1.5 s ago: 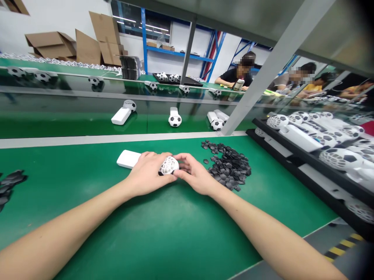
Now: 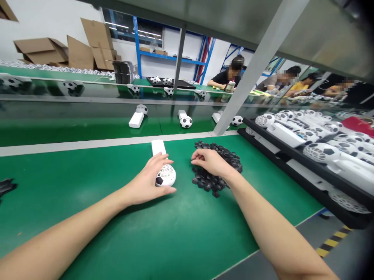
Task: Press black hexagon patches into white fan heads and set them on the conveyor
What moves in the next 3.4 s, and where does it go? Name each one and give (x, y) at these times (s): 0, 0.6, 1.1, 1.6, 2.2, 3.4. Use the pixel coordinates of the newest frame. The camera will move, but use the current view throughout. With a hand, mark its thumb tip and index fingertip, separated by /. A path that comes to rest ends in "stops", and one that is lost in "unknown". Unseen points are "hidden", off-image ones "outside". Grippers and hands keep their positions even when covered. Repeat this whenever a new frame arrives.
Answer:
black hexagon patch: (193, 162) (182, 171) (170, 180) (169, 182) (168, 180) (157, 181)
left hand: (172, 189)/(173, 164) (171, 192)/(176, 168) (171, 187)/(175, 170) (173, 189)/(173, 168) (170, 185)/(173, 168) (162, 187)/(171, 167)
right hand: (193, 161)/(192, 162) (178, 179)/(169, 187) (168, 181)/(175, 176) (171, 180)/(171, 179) (166, 181)/(173, 178) (206, 152)/(202, 150)

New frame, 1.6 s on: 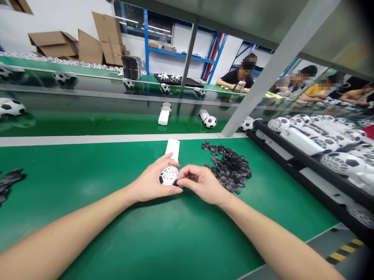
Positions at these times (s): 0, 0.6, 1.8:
black hexagon patch: (176, 183) (175, 181) (163, 181)
left hand: (180, 190)/(180, 168) (176, 186)/(180, 168) (168, 188)/(178, 168)
right hand: (178, 182)/(178, 180) (173, 182)/(180, 179) (213, 154)/(210, 152)

